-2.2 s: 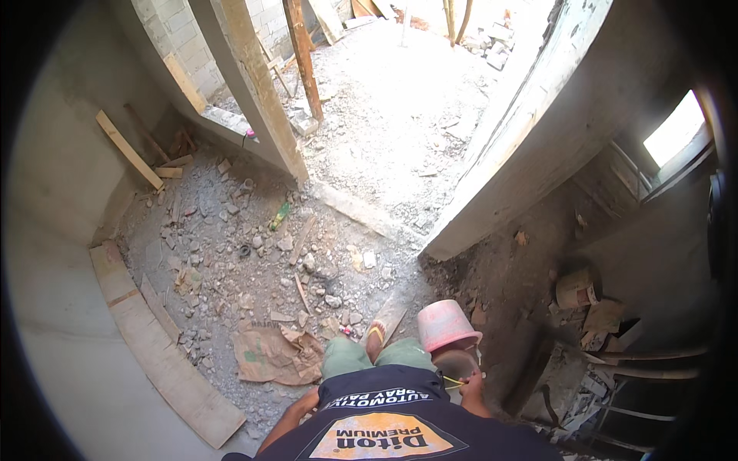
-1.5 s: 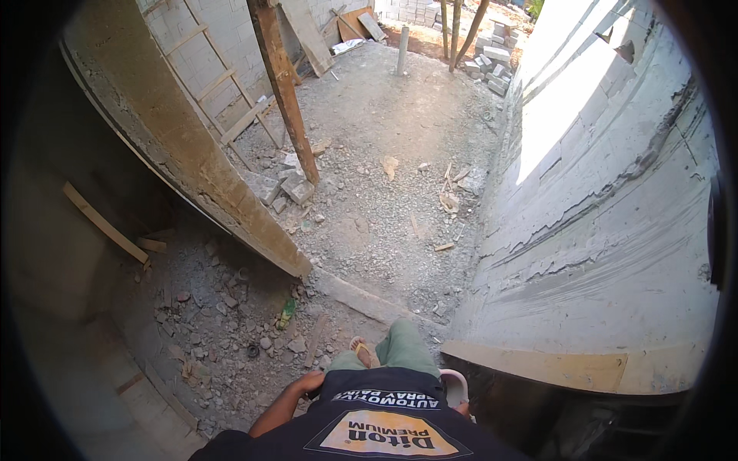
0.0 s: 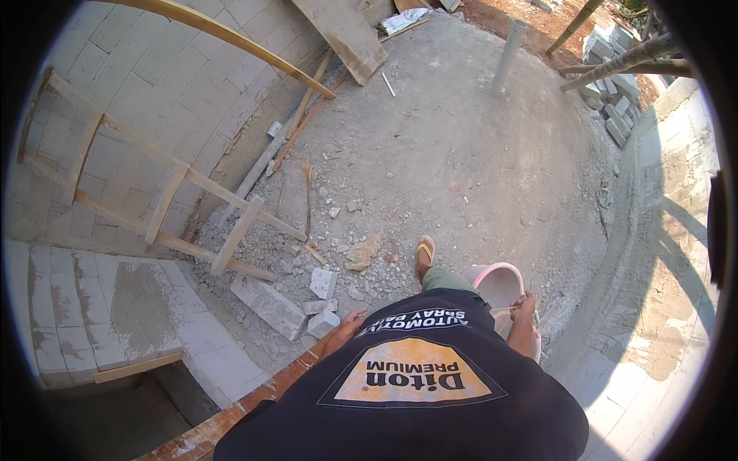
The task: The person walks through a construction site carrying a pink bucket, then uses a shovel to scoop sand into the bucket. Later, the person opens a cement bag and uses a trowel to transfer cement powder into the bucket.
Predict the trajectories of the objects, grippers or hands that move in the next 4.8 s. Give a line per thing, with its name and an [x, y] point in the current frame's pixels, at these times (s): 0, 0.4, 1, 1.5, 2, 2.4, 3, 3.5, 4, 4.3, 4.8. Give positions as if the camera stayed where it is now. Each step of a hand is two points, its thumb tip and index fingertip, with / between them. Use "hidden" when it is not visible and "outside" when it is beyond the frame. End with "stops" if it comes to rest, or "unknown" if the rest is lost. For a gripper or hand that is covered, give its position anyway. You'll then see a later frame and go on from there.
pink bucket with yellow handle: [498, 286] [468, 107] outside outside outside [511, 1] outside outside outside outside outside
pale cement-stained pink bucket: [513, 331] [502, 143] [457, 8] outside outside [509, 2] outside outside outside outside outside
left hand: [367, 318]/[367, 307] [381, 162]/[378, 152] [386, 64]/[387, 69] [409, 16]/[411, 19] outside outside outside outside outside outside outside
right hand: [530, 288]/[524, 294] [505, 122]/[504, 126] [464, 1]/[459, 5] outside outside [520, 3]/[518, 4] outside outside outside outside outside

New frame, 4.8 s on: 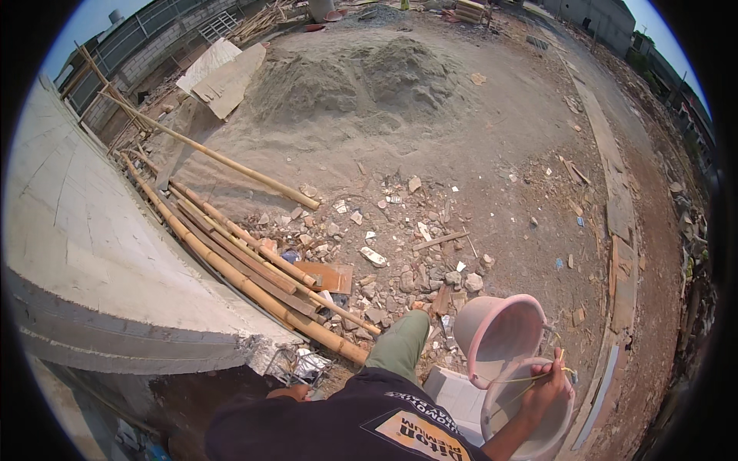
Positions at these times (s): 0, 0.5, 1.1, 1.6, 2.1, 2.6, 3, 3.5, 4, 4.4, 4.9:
pink bucket with yellow handle: [498, 334] [532, 208] [540, 157] [531, 111] [523, 96] [509, 66] [494, 50] [472, 33] [440, 16] [417, 12] [395, 8]
pale cement-stained pink bucket: [526, 409] [551, 266] [556, 192] [543, 133] [537, 111] [521, 75] [504, 57] [481, 37] [451, 19] [427, 14] [405, 9]
left hand: [311, 392]/[310, 391] [438, 167]/[438, 169] [439, 168]/[436, 175] [458, 88]/[455, 92] [458, 61]/[457, 63] [460, 62]/[458, 67] [463, 22]/[461, 24] [437, 32]/[437, 34] [413, 8]/[413, 9] [393, 12]/[392, 15] [380, 16]/[381, 18]
right hand: [559, 360]/[559, 348] [577, 238]/[572, 238] [561, 162]/[558, 163] [553, 122]/[552, 123] [537, 98]/[534, 100] [527, 69]/[526, 71] [507, 51]/[506, 52] [482, 32]/[481, 33] [453, 14]/[451, 15] [427, 10]/[425, 11] [406, 5]/[404, 6]

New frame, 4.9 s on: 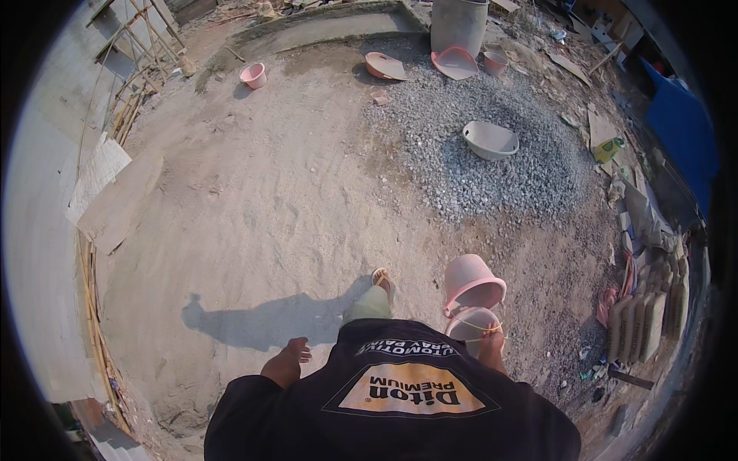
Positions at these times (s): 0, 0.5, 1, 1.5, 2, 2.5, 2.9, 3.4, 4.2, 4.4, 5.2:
pink bucket with yellow handle: [473, 285] [459, 196] [453, 97] [424, 16] [384, 17] [346, 27] [311, 45] [294, 50] [241, 63] [229, 62] [224, 48]
pale cement-stained pink bucket: [474, 331] [472, 263] [466, 176] [469, 86] [434, 71] stops
left hand: [306, 339]/[306, 341] [346, 134]/[343, 133] [337, 153]/[335, 163] [416, 11]/[415, 11] [390, 8]/[384, 16] [341, 22]/[337, 32] [304, 41]/[304, 51] [288, 49]/[293, 58] [237, 62]/[243, 66] [230, 58]/[234, 63] [214, 43]/[219, 46]
right hand: [497, 327]/[495, 318] [491, 217]/[488, 212] [477, 112]/[473, 110] [451, 26]/[449, 28] [440, 20]/[438, 22] [437, 26]/[437, 30] [391, 23]/[392, 27] [305, 2]/[305, 5] [275, 18]/[276, 20] [260, 18]/[262, 20] [219, 43]/[222, 47]

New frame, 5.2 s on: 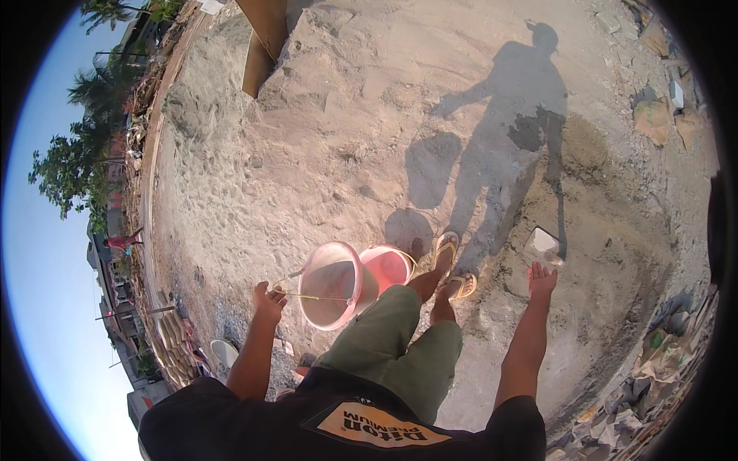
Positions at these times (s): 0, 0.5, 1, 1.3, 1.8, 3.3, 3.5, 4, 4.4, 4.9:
pink bucket with yellow handle: [336, 286] [360, 193] [347, 138] [353, 123] [353, 126] [350, 134] [350, 134] [352, 138] [349, 132] [361, 143]
wooden-handled hoe (shovel): [542, 258] [572, 249] [546, 281] [526, 213] [467, 94] [362, 93] [362, 112] [363, 26] [375, 41] [389, 91]
left hand: [265, 279]/[269, 283] [311, 206]/[315, 209] [325, 146]/[329, 148] [336, 131]/[338, 132] [346, 129]/[348, 131] [348, 139]/[347, 148] [346, 139]/[346, 149] [348, 145]/[347, 151] [347, 123]/[343, 117] [361, 122]/[356, 122]
right hand: [558, 266]/[545, 264] [582, 257]/[576, 256] [553, 319]/[554, 324] [531, 269]/[536, 272] [476, 83]/[481, 82] [340, 80]/[342, 81] [337, 111]/[340, 111] [334, 37]/[339, 35] [347, 44]/[350, 44] [358, 77]/[359, 78]

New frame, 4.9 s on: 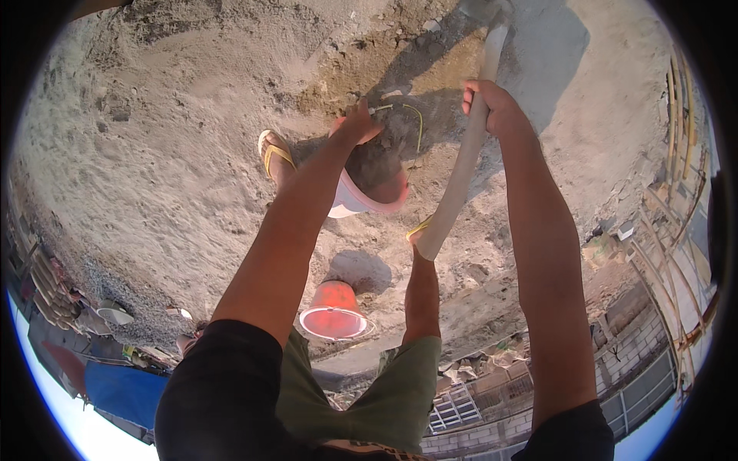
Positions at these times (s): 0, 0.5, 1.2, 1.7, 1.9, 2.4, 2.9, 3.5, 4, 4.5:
pink bucket with yellow handle: [367, 173] [354, 173] [348, 172] [333, 168] [339, 169] [337, 179] [340, 200] [351, 186] [362, 236] [459, 391]
wooden-handled hoe (shovel): [475, 127] [441, 170] [646, 143] [427, 114] [433, 116] [426, 212] [547, 207] [544, 189] stops
left hand: [384, 128]/[365, 102] [368, 187]/[370, 169] [369, 214]/[388, 195] [356, 210]/[373, 195] [362, 212]/[373, 202] [337, 231]/[340, 222] [328, 264]/[329, 254] [321, 240]/[315, 226] [357, 266]/[341, 250] [424, 429]/[422, 430]
right hand: [469, 81]/[471, 90] [424, 165]/[428, 168] [675, 97]/[670, 93] [404, 52]/[411, 57] [410, 57]/[417, 65] [394, 231]/[404, 221] [549, 254]/[546, 251] [359, 379]/[355, 373] [371, 375]/[368, 368] [396, 353]/[392, 341]

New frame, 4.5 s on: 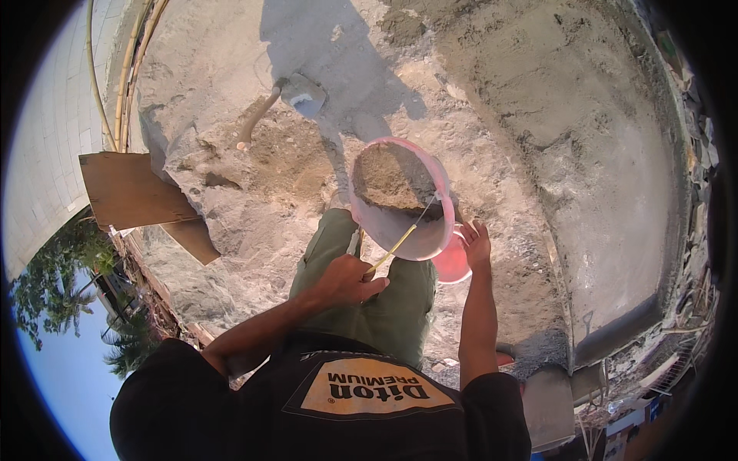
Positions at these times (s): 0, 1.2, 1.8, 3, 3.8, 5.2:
pink bucket with yellow handle: [400, 198] [598, 149] [563, 202] [373, 130] [396, 113] [387, 129]
left hand: [383, 284]/[359, 285] [570, 109]/[549, 123] [581, 223]/[565, 218] [327, 172]/[336, 181] [352, 144]/[364, 152] [369, 265]/[374, 266]
right hand: [485, 225]/[472, 220] [634, 193]/[626, 182] [563, 238]/[551, 221] [530, 111]/[531, 113] [520, 97]/[523, 104] [523, 223]/[527, 225]

